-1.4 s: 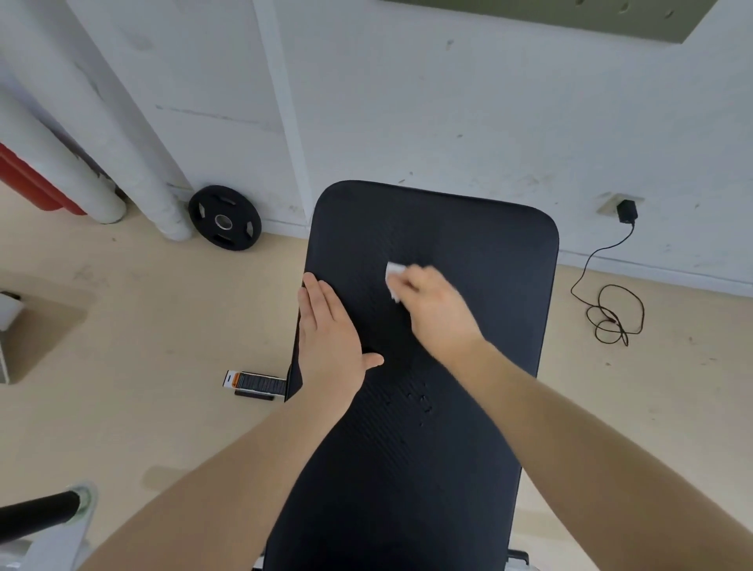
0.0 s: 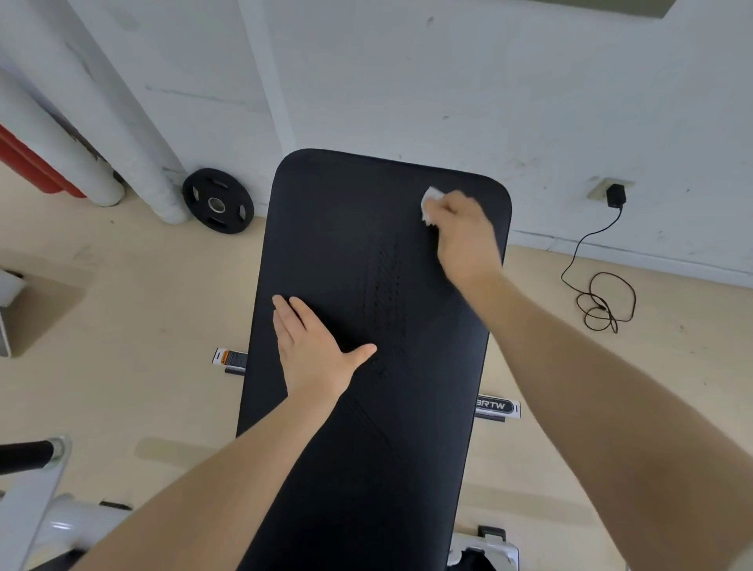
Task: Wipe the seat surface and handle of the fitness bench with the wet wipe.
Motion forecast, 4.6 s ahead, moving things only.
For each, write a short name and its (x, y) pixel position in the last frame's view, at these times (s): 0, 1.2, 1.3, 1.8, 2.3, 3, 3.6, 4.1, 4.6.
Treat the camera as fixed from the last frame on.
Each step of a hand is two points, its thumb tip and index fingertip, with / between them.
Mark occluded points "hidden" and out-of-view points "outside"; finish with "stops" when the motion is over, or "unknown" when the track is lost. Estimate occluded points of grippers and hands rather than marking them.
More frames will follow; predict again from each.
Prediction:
white wet wipe: (431, 204) (434, 375) (470, 285) (455, 347) (465, 358) (392, 448) (356, 480) (365, 331) (325, 401)
left hand: (371, 339)/(286, 291) (376, 336)/(289, 294) (378, 336)/(289, 293) (375, 333)/(289, 293) (338, 423)/(271, 369) (314, 472)/(274, 380) (316, 468)/(274, 381) (308, 460)/(274, 380) (283, 443)/(268, 380)
right hand: (436, 219)/(432, 222) (431, 376)/(432, 384) (472, 292)/(468, 306) (468, 354)/(450, 352) (474, 367)/(464, 347) (393, 442)/(392, 432) (374, 497)/(357, 477) (378, 346)/(370, 346) (331, 406)/(333, 406)

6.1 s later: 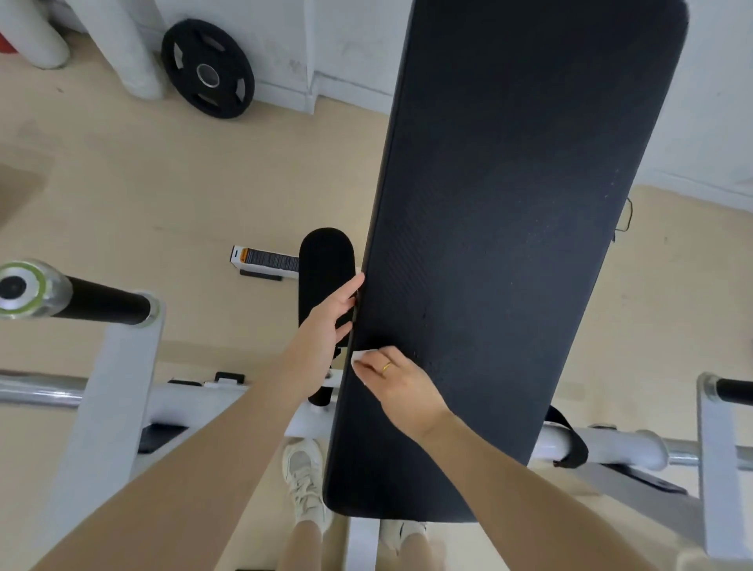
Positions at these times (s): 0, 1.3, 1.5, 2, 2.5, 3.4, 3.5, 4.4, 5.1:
white wet wipe: (360, 356) (415, 339) (430, 296) (438, 385) (492, 265) (519, 407) (527, 399) (514, 429) (505, 357)
left hand: (351, 294)/(364, 272) (379, 337)/(373, 287) (381, 341)/(368, 286) (426, 387)/(403, 309) (431, 406)/(413, 321) (471, 415)/(462, 344) (473, 415)/(461, 344) (472, 423)/(457, 359) (399, 454)/(390, 384)
right hand: (379, 380)/(357, 364) (432, 365)/(417, 348) (449, 307)/(431, 298) (455, 401)/(436, 386) (507, 280)/(493, 270) (539, 433)/(526, 417) (545, 415)/(534, 409) (527, 450)/(513, 438) (515, 372)/(504, 358)

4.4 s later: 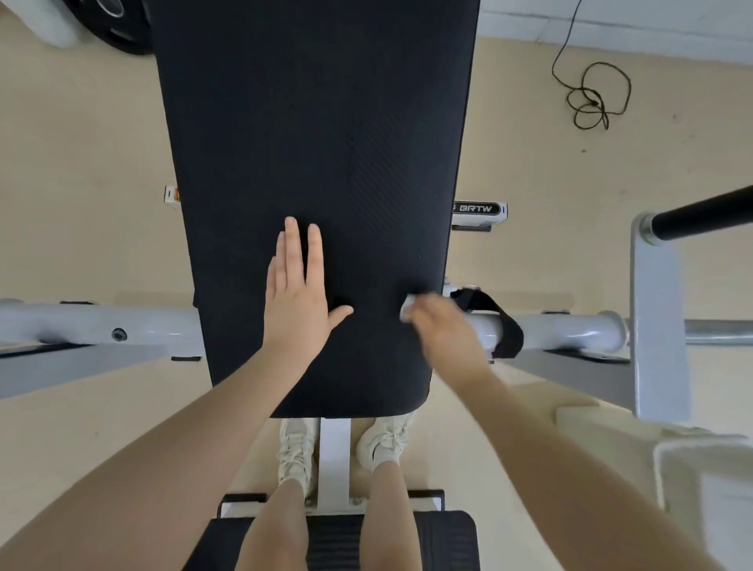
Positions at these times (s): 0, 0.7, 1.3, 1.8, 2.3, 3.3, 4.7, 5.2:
white wet wipe: (407, 307) (376, 220) (305, 221) (250, 343) (210, 285) (250, 406) (350, 363) (381, 371)
left hand: (352, 303)/(308, 224) (283, 347)/(252, 268) (254, 317)/(198, 256) (192, 309)/(199, 266) (167, 302)/(197, 275) (206, 354)/(208, 309) (314, 364)/(278, 285) (342, 385)/(321, 298)
right hand: (423, 328)/(407, 317) (386, 234)/(378, 223) (321, 240)/(306, 234) (275, 363)/(251, 349) (224, 310)/(209, 290) (268, 419)/(256, 413) (361, 385)/(355, 373) (400, 399)/(381, 380)

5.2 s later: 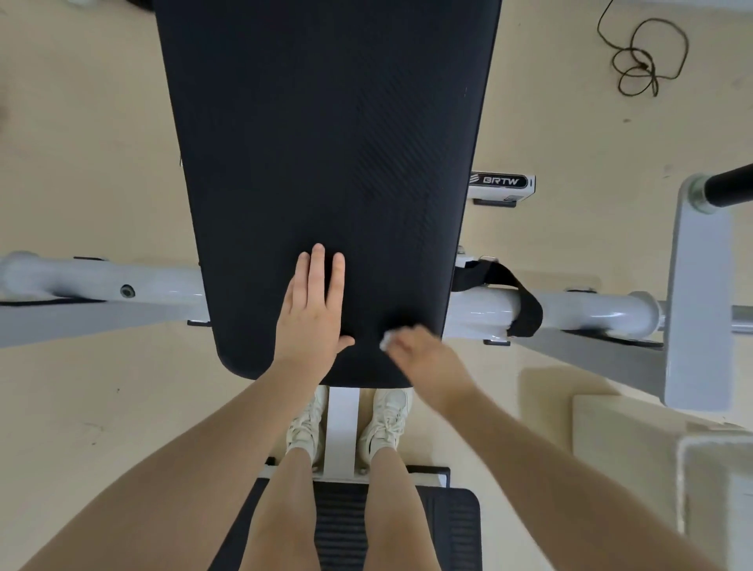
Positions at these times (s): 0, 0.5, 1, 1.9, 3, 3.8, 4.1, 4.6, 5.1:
white wet wipe: (387, 340) (430, 189) (402, 325) (253, 260) outside (165, 19) outside outside outside
left hand: (347, 351)/(327, 260) (347, 345)/(329, 258) (352, 319)/(325, 251) (90, 287)/(83, 228) (150, 35)/(150, 40) (176, 50)/(186, 45) outside outside outside
right hand: (406, 369)/(387, 349) (442, 208)/(431, 200) (416, 337)/(400, 326) (262, 254)/(247, 259) outside outside/(178, 3) outside outside outside

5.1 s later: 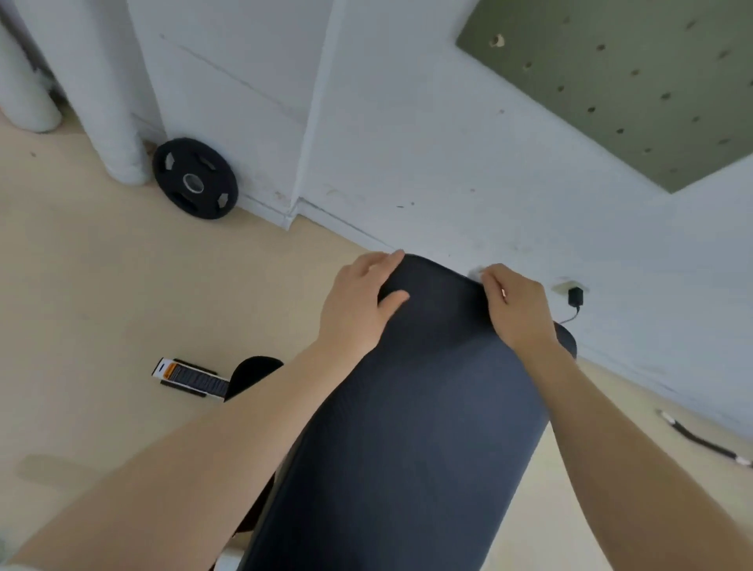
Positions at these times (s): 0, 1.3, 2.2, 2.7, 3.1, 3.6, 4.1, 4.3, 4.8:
white wet wipe: (476, 274) hidden hidden (549, 436) (566, 450) (504, 530) (509, 511) outside outside
left hand: (401, 285)/(396, 242) (484, 352)/(489, 274) (476, 387)/(487, 304) (470, 492)/(492, 421) (473, 506)/(513, 436) (447, 513)/(477, 460) (442, 570)/(484, 506) (442, 568)/(486, 508) outside
right hand: (491, 275)/(486, 290) (541, 299)/(523, 313) (535, 432)/(530, 442) (553, 433)/(542, 454) (567, 444)/(551, 471) (498, 537)/(503, 570) (503, 523)/(490, 535) outside outside

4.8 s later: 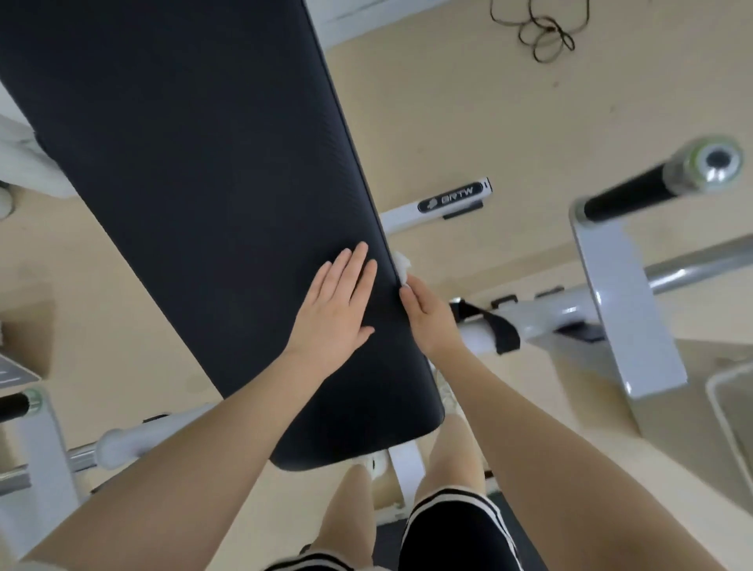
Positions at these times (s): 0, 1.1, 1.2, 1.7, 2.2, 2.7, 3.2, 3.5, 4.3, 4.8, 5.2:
white wet wipe: (402, 266) (435, 375) (444, 400) (328, 470) (171, 389) (86, 453) outside outside (9, 406) outside outside
left hand: (362, 333)/(360, 262) (350, 388)/(402, 365) (350, 392)/(398, 365) (261, 444)/(270, 403) (152, 457)/(151, 426) (162, 463)/(163, 434) outside outside outside outside outside
right hand: (403, 288)/(391, 294) (444, 384)/(434, 364) (452, 409)/(445, 390) (321, 491)/(327, 485) (197, 388)/(173, 376) (277, 455)/(273, 446) outside outside (9, 393)/outside outside outside

